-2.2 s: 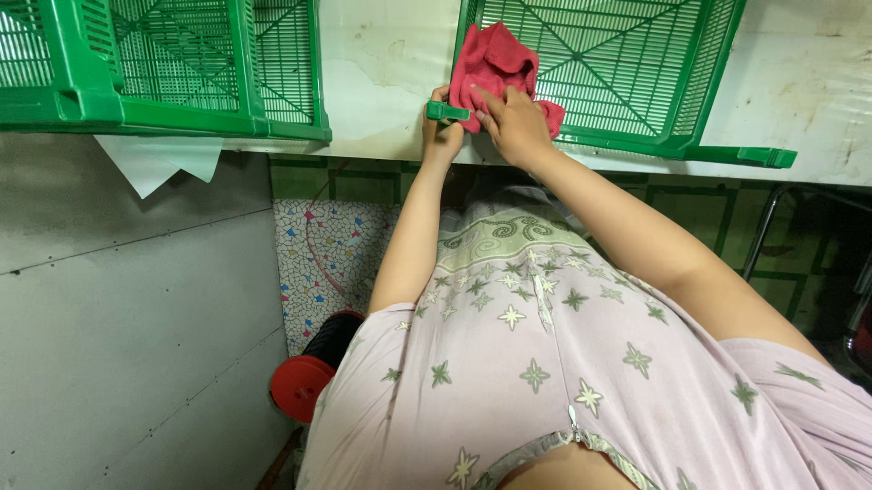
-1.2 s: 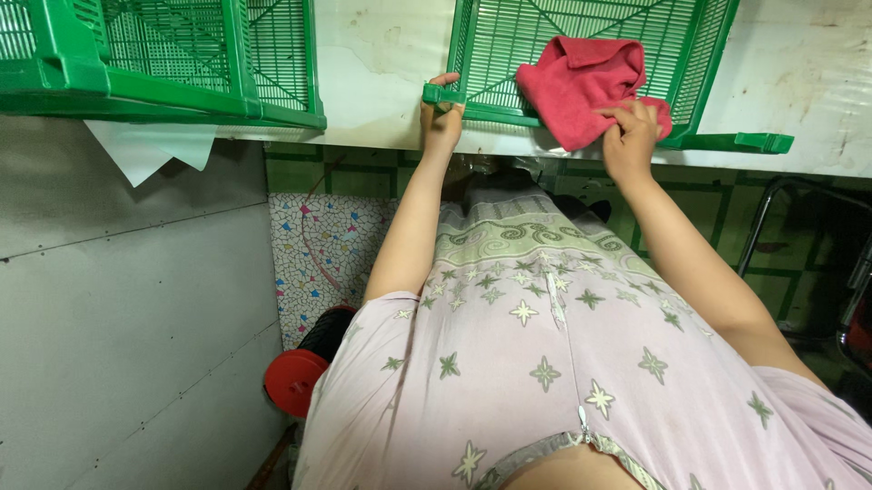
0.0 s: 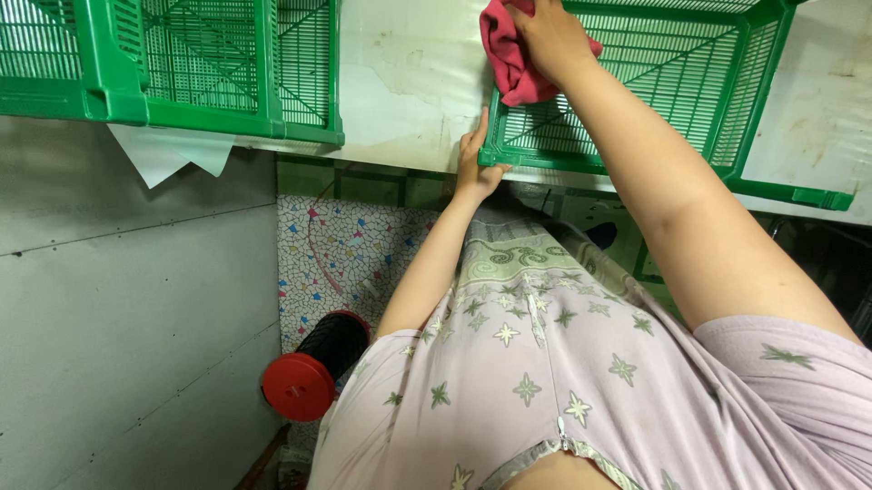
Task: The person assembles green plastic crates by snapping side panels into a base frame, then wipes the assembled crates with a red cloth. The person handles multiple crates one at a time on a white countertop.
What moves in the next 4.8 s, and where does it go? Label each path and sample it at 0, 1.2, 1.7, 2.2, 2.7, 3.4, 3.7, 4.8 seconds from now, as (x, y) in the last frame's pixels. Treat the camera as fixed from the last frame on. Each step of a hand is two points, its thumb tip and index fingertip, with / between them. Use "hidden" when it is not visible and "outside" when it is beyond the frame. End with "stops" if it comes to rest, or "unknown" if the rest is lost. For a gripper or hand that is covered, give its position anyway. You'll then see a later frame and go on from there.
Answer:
red cloth: (515, 54) hidden (627, 37) (714, 51) (702, 92) (613, 131) (512, 123) (584, 114)
green plastic basket with four legs: (629, 79) (631, 83) (616, 85) (618, 89) (611, 90) (614, 105) (617, 97) (517, 22)
left hand: (504, 166)/(482, 109) (503, 163)/(482, 111) (507, 155)/(481, 111) (504, 155)/(477, 109) (499, 154)/(473, 108) (503, 152)/(464, 109) (495, 146)/(472, 112) (498, 170)/(426, 152)

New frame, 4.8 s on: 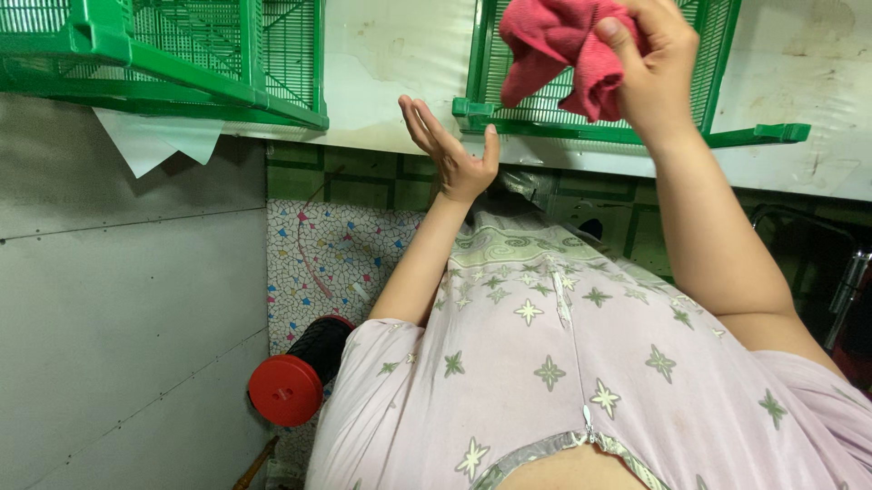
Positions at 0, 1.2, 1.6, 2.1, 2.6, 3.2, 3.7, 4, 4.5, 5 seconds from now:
red cloth: (565, 52) (788, 71) (801, 57) (778, 7) stops
left hand: (490, 126)/(419, 102) (738, 133)/(771, 65) (798, 105)/(848, 39) (842, 74)/outside (864, 65)/outside (845, 69)/outside (845, 64)/outside (857, 52)/outside outside outside
right hand: (606, 29)/(610, 22) (781, 68)/(798, 63) (823, 71)/(834, 63) outside outside outside outside outside outside outside

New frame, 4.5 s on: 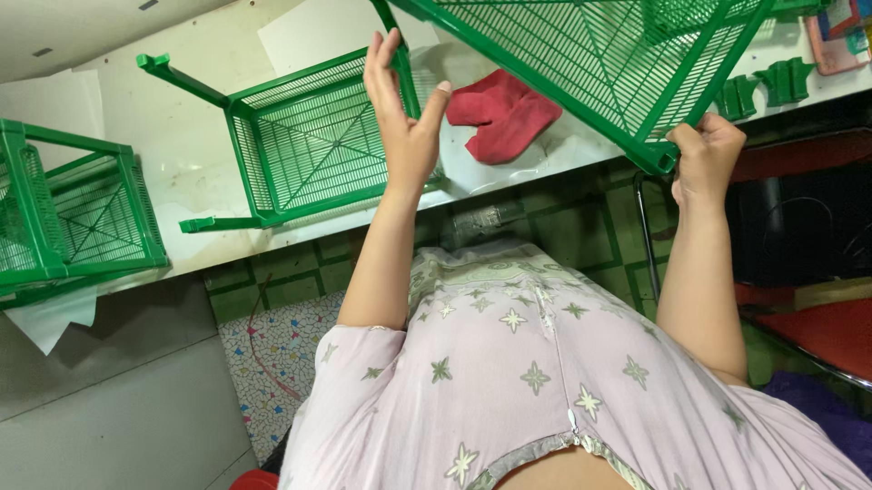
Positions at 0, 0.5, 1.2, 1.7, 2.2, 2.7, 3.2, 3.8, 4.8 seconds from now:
green plastic basket tray: (613, 41) (459, 56) (359, 104) (358, 112) (379, 112) (351, 125) (380, 115) (397, 117) (407, 120)
left hand: (445, 89)/(393, 33) (308, 120)/(267, 90) (218, 199)/(211, 188) (237, 204)/(233, 194) (251, 200)/(250, 189) (222, 213)/(249, 188) (265, 199)/(298, 172) (291, 195)/(303, 157) (290, 199)/(289, 161)
right hand: (675, 129)/(673, 122) (619, 127)/(611, 113) (523, 102)/(531, 110) (504, 106)/(515, 120) (512, 109)/(522, 115) (423, 130)/(410, 89) (289, 225)/(260, 206) (303, 218)/(283, 184) (291, 205)/(270, 165)

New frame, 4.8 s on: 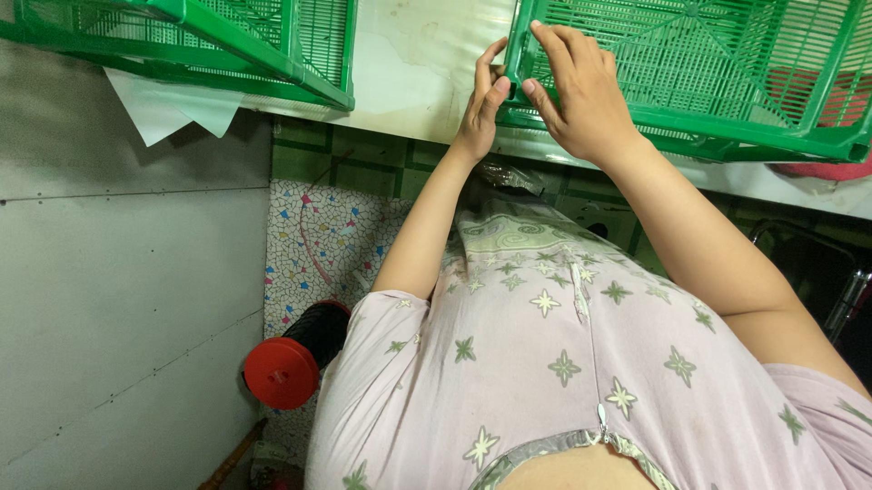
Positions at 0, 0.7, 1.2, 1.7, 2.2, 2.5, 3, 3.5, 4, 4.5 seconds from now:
green plastic basket with four legs: (634, 84) (634, 84) (634, 84) (634, 84) (697, 70) (803, 73) (845, 49) (861, 19) outside outside
green plastic basket tray: (688, 44) (635, 30) (635, 30) (643, 21) (667, 21) (684, 16) (677, 27) (668, 18) (679, 21) (656, 5)
left hand: (502, 83)/(500, 40) (612, 90)/(615, 47) (709, 141)/(726, 111) (716, 122)/(726, 103) (742, 77)/(754, 52) (715, 56)/(724, 29) (647, 61)/(649, 38) (606, 84)/(610, 40) outside outside
right hand: (528, 89)/(542, 29) (789, 89)/(812, 55) (772, 150)/(804, 91) (722, 137)/(740, 109) (813, 94)/(829, 56) outside (855, 67)/(852, 6) (772, 65)/(762, 5) (714, 74)/(735, 18) (689, 69)/(752, 52)

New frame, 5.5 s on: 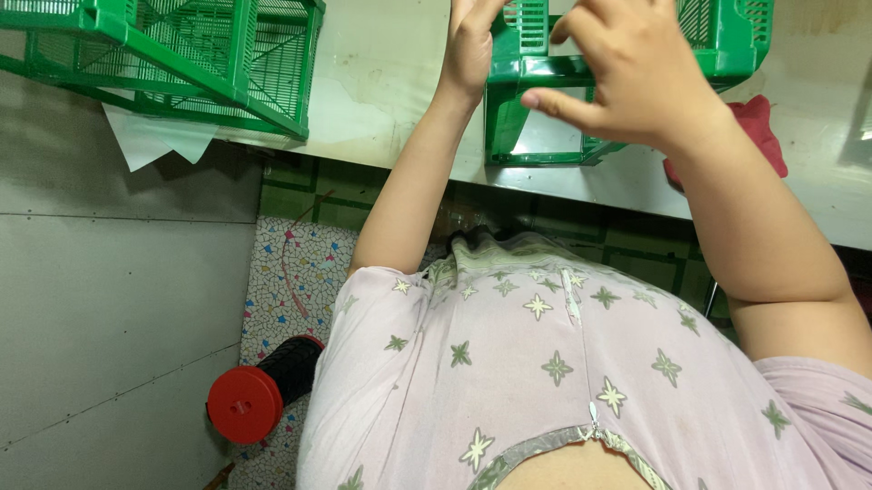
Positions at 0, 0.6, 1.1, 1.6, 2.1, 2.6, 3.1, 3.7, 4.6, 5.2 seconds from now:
green plastic basket with four legs: (688, 38) (649, 51) (671, 46) (677, 56) (678, 54) (670, 61) (660, 58) (650, 65) stops
left hand: outside outside/(504, 2) (509, 29)/(518, 10) (521, 96)/(513, 17) (510, 124)/(497, 82) (504, 134)/(497, 112) (502, 146)/(491, 132) (495, 151)/(488, 114) (521, 53)/(508, 7) (518, 66)/(506, 6)

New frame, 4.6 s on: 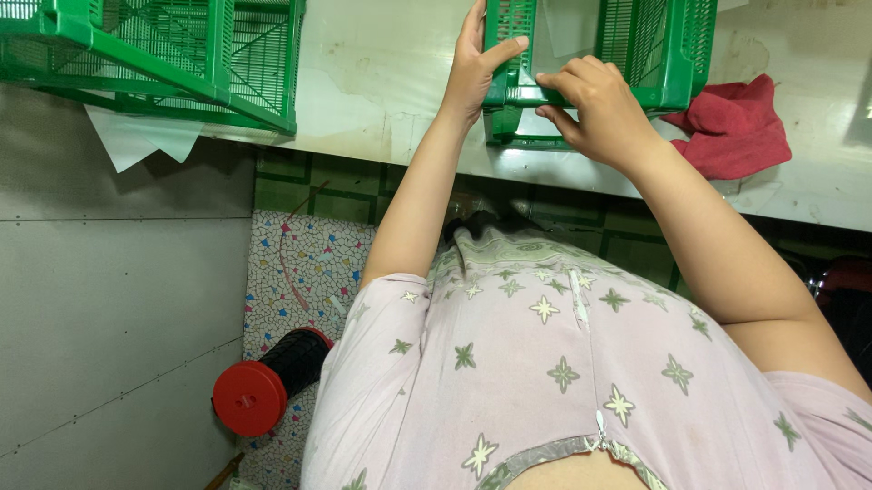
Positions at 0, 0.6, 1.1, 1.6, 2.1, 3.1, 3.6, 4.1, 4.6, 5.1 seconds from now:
red cloth: (729, 129) (729, 129) (729, 129) (729, 129) (711, 126) (680, 84) (554, 79) (537, 70) (624, 83) (633, 98)
green plastic basket with four legs: (654, 41) (657, 45) (660, 48) (661, 46) (633, 33) (633, 33) (633, 33) (633, 33) (585, 9) (609, 17)
green plastic basket tray: (510, 41) (513, 43) (521, 46) (515, 37) (502, 31) (502, 31) (493, 6) (490, 5) (497, 61) (498, 55)
left hand: (519, 42)/outside (515, 54)/outside (525, 34)/outside (527, 41)/outside (573, 62)/(574, 3) (460, 28)/outside (412, 30)/(471, 18) (423, 36)/(457, 10) (494, 54)/(469, 15) (491, 53)/(470, 14)
right hand: (538, 114)/(540, 81) (537, 120)/(536, 88) (541, 121)/(536, 90) (582, 117)/(598, 71) (673, 166)/(708, 118) (748, 89)/(759, 38) (474, 98)/(475, 52) (481, 69)/(487, 39) (652, 80)/(658, 45) (630, 78)/(675, 52)

